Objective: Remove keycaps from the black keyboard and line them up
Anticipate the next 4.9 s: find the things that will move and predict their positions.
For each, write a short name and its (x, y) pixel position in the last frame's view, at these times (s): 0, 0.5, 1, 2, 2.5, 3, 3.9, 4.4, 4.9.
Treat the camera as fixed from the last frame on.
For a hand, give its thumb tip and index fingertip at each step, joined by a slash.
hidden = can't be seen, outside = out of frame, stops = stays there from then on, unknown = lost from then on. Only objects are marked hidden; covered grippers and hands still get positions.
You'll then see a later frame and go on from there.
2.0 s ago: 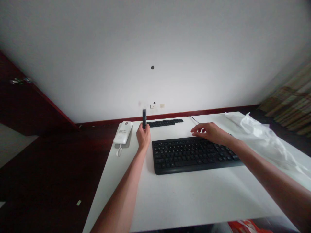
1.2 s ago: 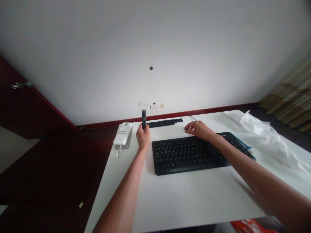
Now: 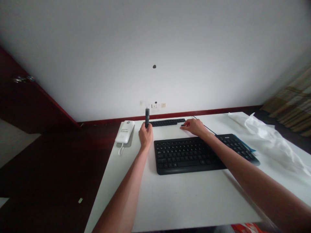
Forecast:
black keycap puller tool: (147, 118) (148, 118) (148, 117) (147, 117) (147, 118) (154, 119) (219, 131) (221, 127) (222, 125)
left hand: (149, 124)/(151, 127) (150, 124)/(151, 127) (150, 124)/(151, 126) (150, 124)/(151, 127) (150, 124)/(151, 126) (155, 125)/(155, 128) (201, 148)/(198, 132) (222, 176)/(216, 150) (226, 171)/(222, 152)
right hand: (181, 127)/(185, 127) (184, 126)/(184, 127) (181, 124)/(181, 125) (191, 127)/(190, 126) (211, 148)/(208, 147) (202, 136)/(201, 136) (215, 131)/(210, 130) (218, 125)/(213, 128) (220, 124)/(213, 124)

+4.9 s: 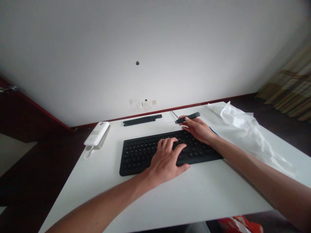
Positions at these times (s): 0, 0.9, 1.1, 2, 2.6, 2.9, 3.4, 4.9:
black keycap puller tool: (188, 118) (189, 124) (188, 125) (190, 128) (185, 131) (189, 129) (195, 131) hidden
right hand: (185, 118)/(180, 118) (186, 122)/(184, 126) (185, 123)/(182, 127) (180, 137)/(178, 138) (179, 140)/(177, 140) (183, 141)/(180, 141) (185, 143)/(182, 141) (179, 144)/(177, 142)

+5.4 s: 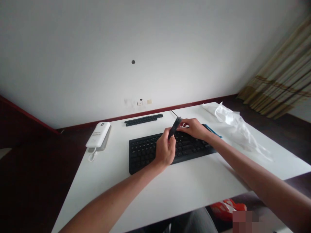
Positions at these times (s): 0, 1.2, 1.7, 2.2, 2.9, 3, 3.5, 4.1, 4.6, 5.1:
black keycap puller tool: (173, 129) (192, 141) (189, 140) (189, 141) (182, 135) (182, 135) (182, 135) (182, 135) (171, 127) (182, 130)
black keycap: hidden (165, 121) (163, 119) (162, 120) (160, 119) (159, 119) stops
left hand: (173, 135)/(176, 131) (185, 151)/(187, 143) (184, 148)/(185, 143) (184, 148)/(185, 143) (179, 142)/(181, 141) (178, 142)/(181, 142) (178, 142)/(181, 141) (178, 142)/(181, 142) (171, 134)/(173, 128) (181, 141)/(178, 130)
right hand: (178, 127)/(176, 126) (168, 123)/(168, 122) (165, 121)/(166, 121) (164, 120)/(164, 121) (162, 119)/(163, 120) (162, 119)/(162, 120) (161, 119)/(161, 120) (161, 118)/(160, 120) (165, 120)/(162, 119) (180, 131)/(178, 126)

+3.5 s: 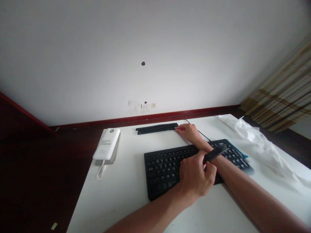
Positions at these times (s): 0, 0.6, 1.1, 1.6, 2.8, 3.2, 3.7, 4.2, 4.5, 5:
black keycap puller tool: (212, 155) (213, 155) (199, 144) (214, 149) (237, 145) (235, 146) (226, 144) (228, 150) (237, 161) (214, 140)
left hand: (209, 164)/(211, 162) (209, 164)/(211, 163) (201, 153)/(200, 145) (213, 163)/(209, 149) (224, 172)/(210, 155) (223, 171)/(210, 155) (218, 166)/(210, 157) (213, 162)/(211, 158) (210, 160)/(210, 156) (209, 158)/(208, 155)
right hand: (177, 129)/(176, 131) (177, 129)/(175, 131) (185, 132)/(180, 130) (214, 152)/(207, 144) (234, 146)/(228, 142) (225, 148)/(222, 145) (216, 147)/(217, 146) (219, 153)/(218, 151) (225, 160)/(220, 157) (210, 146)/(211, 148)

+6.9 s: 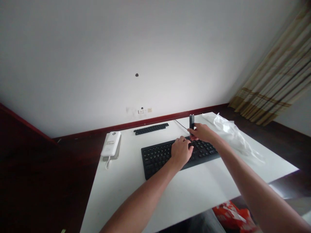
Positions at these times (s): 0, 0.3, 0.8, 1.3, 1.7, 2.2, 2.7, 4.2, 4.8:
black keycap puller tool: (192, 125) (201, 127) (202, 133) (164, 135) (136, 137) (137, 136) stops
left hand: (192, 146)/(190, 144) (193, 147)/(191, 144) (202, 148)/(198, 130) unknown
right hand: (189, 130)/(191, 134) (195, 130)/(196, 132) (196, 137)/(196, 136) (194, 147)/(192, 141) (191, 144)/(188, 142) (174, 127)/(173, 128) (174, 128)/(173, 127) (170, 128)/(170, 129) (170, 128)/(170, 128)

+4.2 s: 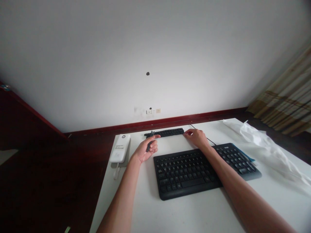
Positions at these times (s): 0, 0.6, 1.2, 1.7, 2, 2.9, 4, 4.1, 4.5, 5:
black keycap puller tool: (150, 141) (151, 142) (150, 140) (154, 142) (158, 144) (176, 138) (166, 149) (166, 150) (167, 150) (168, 153)
left hand: (156, 137)/(160, 137) (156, 137)/(160, 137) (151, 132)/(153, 140) (154, 136)/(159, 142) (159, 139)/(162, 144) (154, 139)/(156, 140) (175, 200)/(163, 175) stops
right hand: (185, 134)/(185, 135) (185, 134)/(185, 134) (176, 137)/(179, 139) (158, 154)/(159, 150) (158, 154)/(158, 150) (171, 140)/(170, 144) (163, 157)/(163, 160) (163, 158)/(164, 161) (163, 158)/(165, 162) (164, 162)/(166, 166)

